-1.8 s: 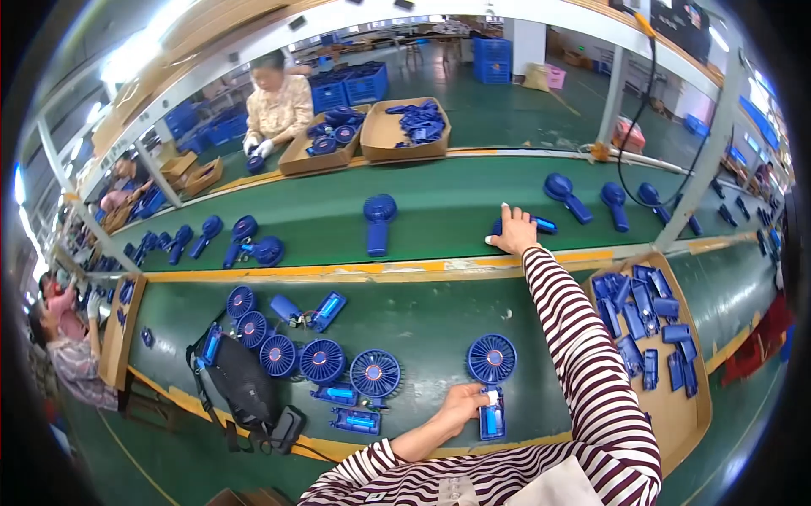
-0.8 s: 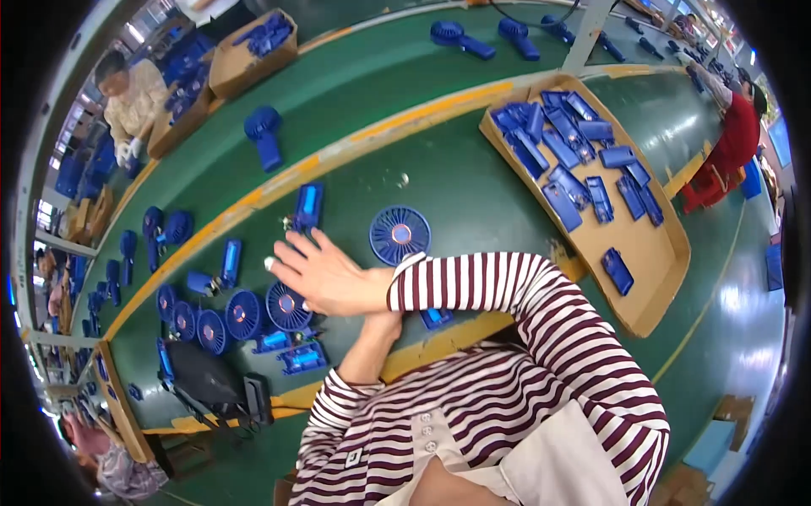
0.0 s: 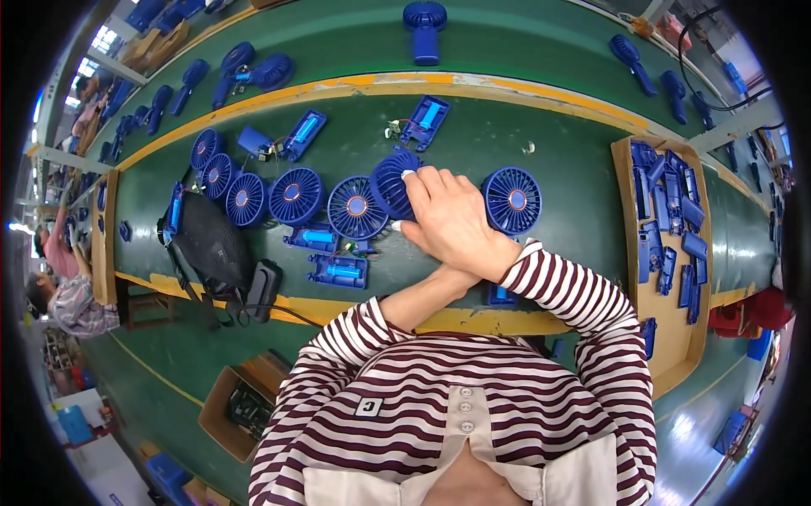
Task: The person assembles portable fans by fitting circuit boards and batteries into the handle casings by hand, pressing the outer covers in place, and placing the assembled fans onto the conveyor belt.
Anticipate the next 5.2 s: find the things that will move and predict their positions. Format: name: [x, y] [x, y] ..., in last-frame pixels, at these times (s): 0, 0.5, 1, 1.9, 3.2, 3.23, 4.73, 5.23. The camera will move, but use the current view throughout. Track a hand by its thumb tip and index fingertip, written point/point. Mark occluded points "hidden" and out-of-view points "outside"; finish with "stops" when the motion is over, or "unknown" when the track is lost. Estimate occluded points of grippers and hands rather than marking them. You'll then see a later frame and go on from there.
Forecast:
blue handheld fan: [509, 225] [509, 244] [508, 231] [507, 232] [496, 234] [494, 233] [500, 230] [506, 237]
blue fan with open wired handle: [405, 164] [425, 142] [489, 123] [507, 124] [514, 126] stops
blue plastic handle cover: hidden hidden hidden hidden [668, 260] [667, 255] [557, 237] [558, 259]
left hand: [501, 235]/[498, 220] [509, 241]/[510, 231] [508, 254]/[515, 247] [507, 252]/[514, 246] [494, 247]/[501, 249] [493, 247]/[500, 248] [497, 241]/[504, 245] [503, 250]/[512, 250]
right hand: [415, 229]/[408, 176] [436, 170]/[453, 127] [537, 120]/[538, 116] [558, 123]/[551, 125] [659, 258]/[669, 260] [658, 257]/[668, 258] [559, 255]/[583, 228] [554, 278]/[578, 248]

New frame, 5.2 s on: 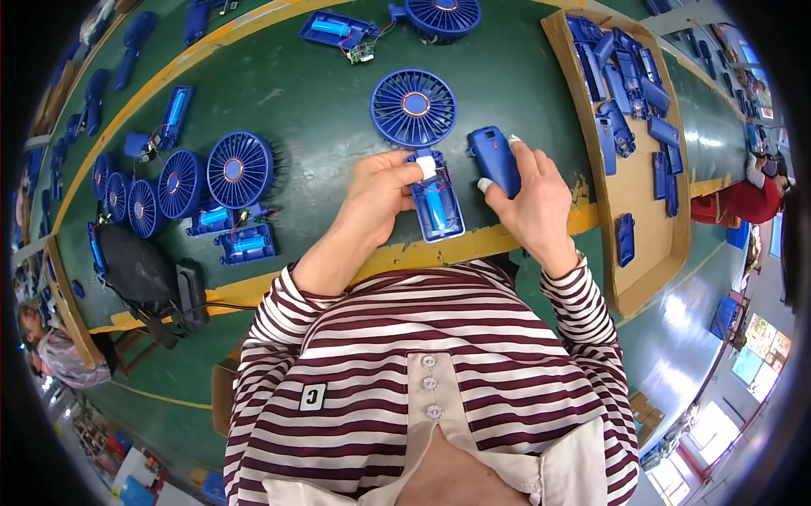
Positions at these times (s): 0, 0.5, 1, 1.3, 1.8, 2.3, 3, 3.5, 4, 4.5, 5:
blue handheld fan: [422, 148] [421, 148] [421, 145] [422, 146] [422, 147] [421, 137] [431, 142] [431, 121] outside outside outside
blue plastic handle cover: [494, 161] [460, 201] [438, 190] [439, 192] [438, 192] [443, 187] [455, 191] [453, 174] [259, 31] outside outside
left hand: [422, 165]/[435, 161] [418, 147]/[435, 156] [414, 142]/[439, 153] [435, 161]/[447, 160] [435, 159]/[445, 160] [430, 151]/[442, 154] [452, 175]/[454, 150] [447, 158]/[452, 135] [281, 14]/[271, 15] outside outside
right hand: [495, 184]/[518, 143] [462, 229]/[481, 176] [438, 220]/[460, 172] [438, 219]/[458, 171] [438, 222]/[458, 174] [443, 201]/[450, 193] [442, 203]/[441, 184] [439, 184]/[433, 173] [388, 97]/[397, 86] stops

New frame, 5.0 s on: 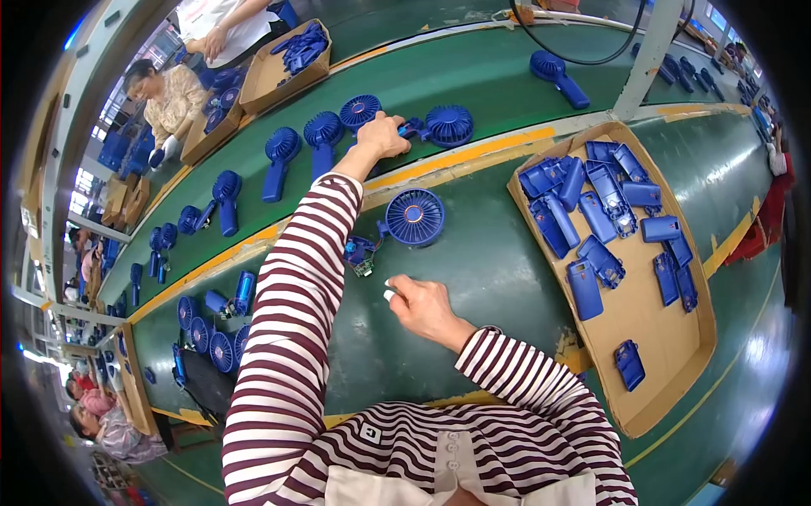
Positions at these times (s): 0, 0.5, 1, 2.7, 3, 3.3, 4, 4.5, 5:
blue fan with open wired handle: [433, 126] [361, 135] [181, 274] hidden [208, 356] stops
blue fan with loose handle casing: [364, 120] [339, 165] [194, 308] [226, 320] stops
blue fan with loose handle casing: [166, 245] [166, 245] hidden [188, 230] [200, 248] [206, 312] hidden hidden hidden
blue fan with loose handle casing: [195, 219] [195, 219] [195, 219] [195, 219] [195, 219] [195, 219] [263, 188] [207, 290] [212, 284]
left hand: [403, 146]/[401, 121] [340, 128]/[336, 126] [166, 275]/[165, 267] [198, 239]/[198, 242] [178, 260]/[181, 264] [163, 296]/[169, 292] [269, 201]/[268, 193] [191, 321]/[193, 299] [275, 267]/[280, 241]
right hand: [394, 295]/[393, 286] [394, 293]/[393, 284] [403, 283]/[398, 275] [437, 288]/[435, 279] [435, 282]/[434, 274] [422, 281]/[419, 272] [405, 287]/[405, 279] [401, 283]/[399, 274] [396, 279]/[397, 270]

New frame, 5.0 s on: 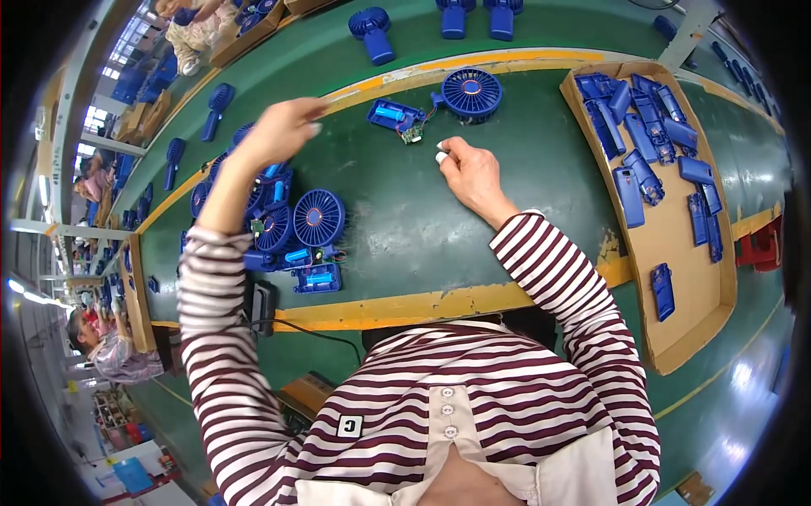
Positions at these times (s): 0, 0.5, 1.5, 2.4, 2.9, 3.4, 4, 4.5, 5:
blue fan with open wired handle: [442, 102] [443, 107] [437, 138] [492, 168] [504, 161] [509, 162] [461, 167] [454, 179] [460, 146]
left hand: [315, 129]/[324, 106] [390, 142]/[387, 129] [411, 176]/[420, 165] [419, 196]/[429, 170] [416, 195]/[429, 170] unknown
right hand: [443, 157]/[444, 147] [448, 154]/[447, 147] [465, 113]/[496, 77] [548, 147]/[556, 112] [570, 142]/[577, 110] [570, 138]/[574, 113] [522, 154]/[530, 132] [473, 176]/[480, 147] [495, 159]/[493, 137]

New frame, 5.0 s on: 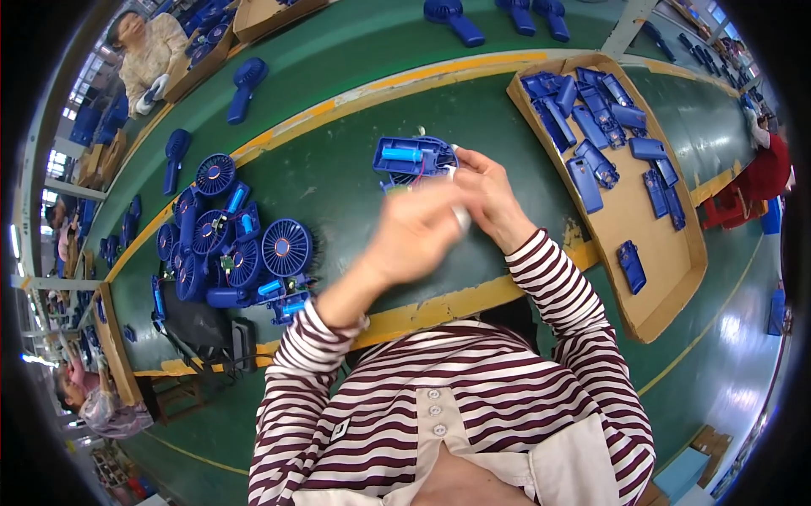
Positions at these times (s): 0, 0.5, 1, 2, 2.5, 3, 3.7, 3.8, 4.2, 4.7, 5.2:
blue fan with open wired handle: [416, 162] [387, 73] [383, 7] [229, 78] [229, 78] [229, 78] hidden hidden hidden hidden hidden
blue fan with open wired handle: [190, 276] [190, 276] [190, 276] [190, 276] [196, 285] [231, 192] [470, 224] [473, 227] [470, 231] [462, 179] [443, 204]
left hand: [463, 217]/[476, 207] [489, 252]/[500, 246] [500, 250]/[507, 242] [518, 239]/[520, 202] [438, 214]/[436, 183] [507, 233]/[515, 208] [442, 253]/[456, 244] [425, 231]/[441, 219] [385, 195]/[413, 178] [410, 238]/[410, 230] [411, 224]/[423, 225]
right hand: [449, 170]/[445, 149] [419, 78]/[418, 73] [401, 8]/[411, 9] [218, 265]/[191, 252] [217, 299]/[182, 277] [228, 152]/[229, 156] [541, 240]/[522, 221] [544, 238]/[531, 216] [491, 270]/[512, 207] [508, 161]/[532, 111] [468, 137]/[453, 124]

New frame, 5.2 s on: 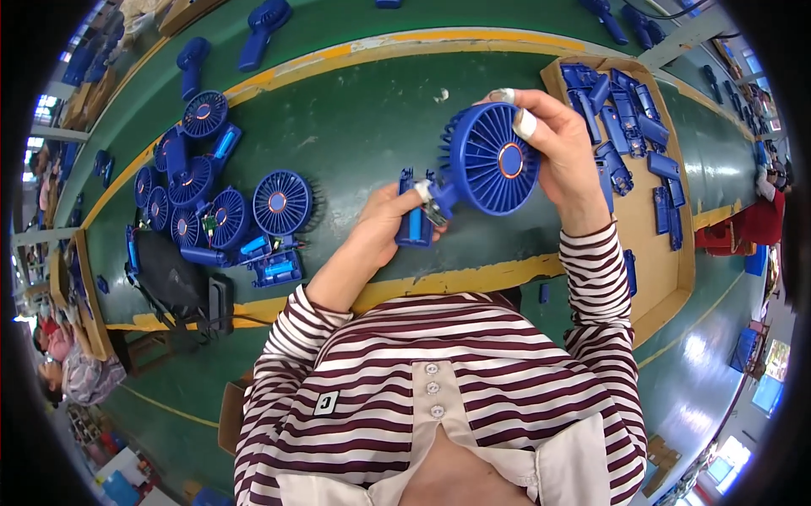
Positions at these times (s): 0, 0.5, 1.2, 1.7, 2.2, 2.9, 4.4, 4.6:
blue fan with open wired handle: [466, 177] [447, 178] [425, 165] [430, 177] [423, 177] [413, 178] stops
left hand: [422, 191]/[433, 192] [445, 212]/[446, 198] [434, 176]/[434, 188] [422, 190]/[434, 195] [420, 185]/[432, 193] [413, 195]/[429, 193] [399, 184]/[420, 188] [399, 185]/[419, 189]
right hand: [513, 113]/[497, 94] [446, 112]/[438, 108] [484, 168]/[491, 143] [450, 236]/[436, 207] [456, 227]/[449, 211] [455, 221]/[448, 212] [449, 199]/[440, 187] [448, 201]/[437, 187]

